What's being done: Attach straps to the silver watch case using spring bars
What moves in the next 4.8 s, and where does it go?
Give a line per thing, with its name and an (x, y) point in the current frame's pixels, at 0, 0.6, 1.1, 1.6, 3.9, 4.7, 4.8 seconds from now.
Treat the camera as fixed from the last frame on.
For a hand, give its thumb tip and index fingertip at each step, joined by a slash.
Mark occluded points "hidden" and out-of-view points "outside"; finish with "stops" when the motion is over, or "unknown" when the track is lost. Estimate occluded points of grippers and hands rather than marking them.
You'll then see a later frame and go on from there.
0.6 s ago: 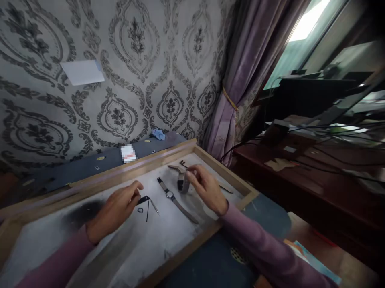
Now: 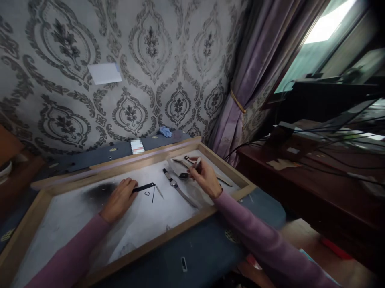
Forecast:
black smartwatch with gray strap: (185, 174) (163, 174) (129, 190) (138, 189) (54, 249) (55, 253) (55, 253)
flat black strip: (143, 187) (132, 186) (120, 189) hidden (124, 186) stops
left hand: (136, 191)/(138, 191) (123, 192)/(125, 193) (111, 187)/(116, 187) (134, 190)/(137, 184) (70, 228)/(55, 236) (152, 216)/(159, 199) (145, 205)/(147, 193)
right hand: (190, 168)/(188, 160) (172, 165)/(172, 162) (151, 197)/(139, 193) (156, 186)/(157, 183) unknown

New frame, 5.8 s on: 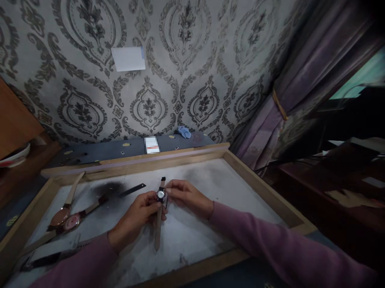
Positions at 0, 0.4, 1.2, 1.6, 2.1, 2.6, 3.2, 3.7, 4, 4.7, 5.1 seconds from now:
thin silver spring bar tool: (167, 198) (168, 189) (175, 187) (177, 181) (176, 183) (178, 200) hidden hidden hidden hidden hidden
left hand: (167, 203)/(165, 203) (165, 198)/(162, 203) (167, 199)/(163, 203) (168, 202)/(163, 202) (170, 203)/(163, 208) (165, 200)/(161, 208) (155, 192)/(163, 193) (168, 197)/(166, 193) (166, 194)/(162, 201) (161, 197)/(160, 204) (160, 196)/(160, 202)
right hand: (164, 191)/(166, 194) (168, 187)/(165, 187) (172, 185)/(169, 178) (176, 181)/(175, 176) (177, 181)/(178, 178) (172, 192)/(175, 192) (170, 188)/(176, 188) (170, 188)/(175, 188) (164, 198)/(171, 197) (163, 196)/(167, 198) (163, 197)/(167, 200)

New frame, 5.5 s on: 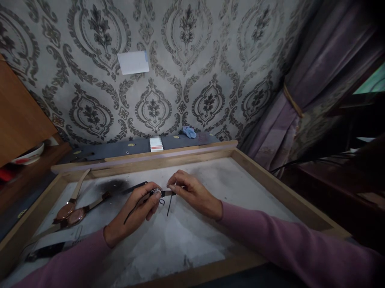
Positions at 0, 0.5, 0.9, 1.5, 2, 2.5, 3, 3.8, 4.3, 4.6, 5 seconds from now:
thin silver spring bar tool: (174, 186) (170, 188) (168, 190) (165, 190) (166, 191) (167, 193) (168, 196) (168, 199) stops
left hand: (162, 193)/(163, 200) (163, 194)/(163, 202) (159, 191)/(156, 203) (158, 190)/(155, 203) (159, 192)/(156, 204) (160, 193)/(157, 205) (161, 195)/(158, 206) (162, 196)/(156, 209) stops
right hand: (170, 186)/(169, 191) (167, 188)/(168, 197) (166, 192)/(161, 197) (166, 193)/(159, 196) (166, 194)/(160, 199) (168, 195)/(167, 206) (168, 198)/(167, 208) (167, 200)/(172, 213) (180, 203)/(173, 209) (168, 201)/(173, 213) (180, 204)/(174, 211)

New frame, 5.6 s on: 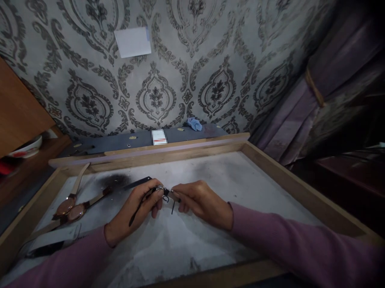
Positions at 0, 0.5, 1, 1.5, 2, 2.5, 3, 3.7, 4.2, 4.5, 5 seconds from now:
left hand: (165, 190)/(161, 205) (167, 192)/(161, 208) (167, 190)/(161, 207) (169, 193)/(162, 207) (171, 194)/(167, 203) (166, 198)/(167, 201) (165, 201)/(167, 204) (162, 186)/(167, 184) (168, 195)/(167, 190) (167, 190)/(162, 191) (162, 181)/(157, 179)
right hand: (175, 194)/(179, 208) (184, 201)/(184, 211) (175, 197)/(183, 211) (188, 201)/(182, 209) (187, 200)/(183, 208) (181, 199)/(183, 210) (187, 203)/(179, 208) (176, 192)/(178, 203) (173, 198)/(174, 206) (172, 191)/(177, 199) (171, 192)/(172, 201)

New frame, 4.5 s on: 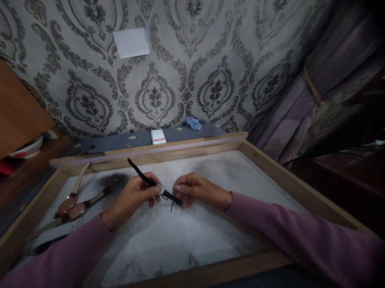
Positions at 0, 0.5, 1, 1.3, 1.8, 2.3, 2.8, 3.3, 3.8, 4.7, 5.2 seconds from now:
thin silver spring bar tool: (172, 188) (171, 187) (169, 188) (168, 188) hidden hidden hidden hidden hidden hidden (182, 184)
left hand: (166, 188)/(161, 189) (160, 180)/(156, 177) (168, 198)/(172, 197) (165, 196)/(164, 198) (165, 193)/(165, 196) (165, 192)/(163, 196) (166, 194)/(163, 199) (168, 195)/(164, 203) (168, 194)/(163, 204) (167, 194)/(164, 202) (165, 191)/(162, 199)
right hand: (171, 189)/(175, 197) (170, 190)/(170, 199) (171, 193)/(171, 201) (171, 191)/(172, 200) (173, 191)/(174, 203) (172, 193)/(174, 204) (172, 194)/(178, 206) (174, 197)/(183, 208) (172, 193)/(186, 207) (172, 177)/(176, 192) (177, 184)/(176, 178)

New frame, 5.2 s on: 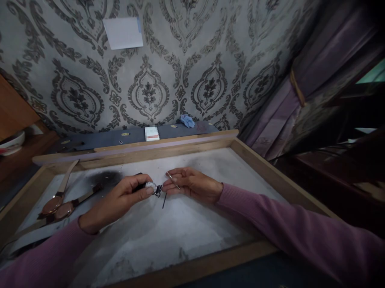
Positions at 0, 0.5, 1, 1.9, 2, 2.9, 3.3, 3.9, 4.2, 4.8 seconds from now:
thin silver spring bar tool: (174, 181) (173, 179) (166, 178) hidden hidden hidden hidden hidden hidden hidden
right hand: (170, 180)/(169, 174) (167, 178)/(172, 176) (165, 180)/(165, 188) (164, 184)/(169, 196) (164, 184)/(169, 196) (162, 191)/(169, 199) stops

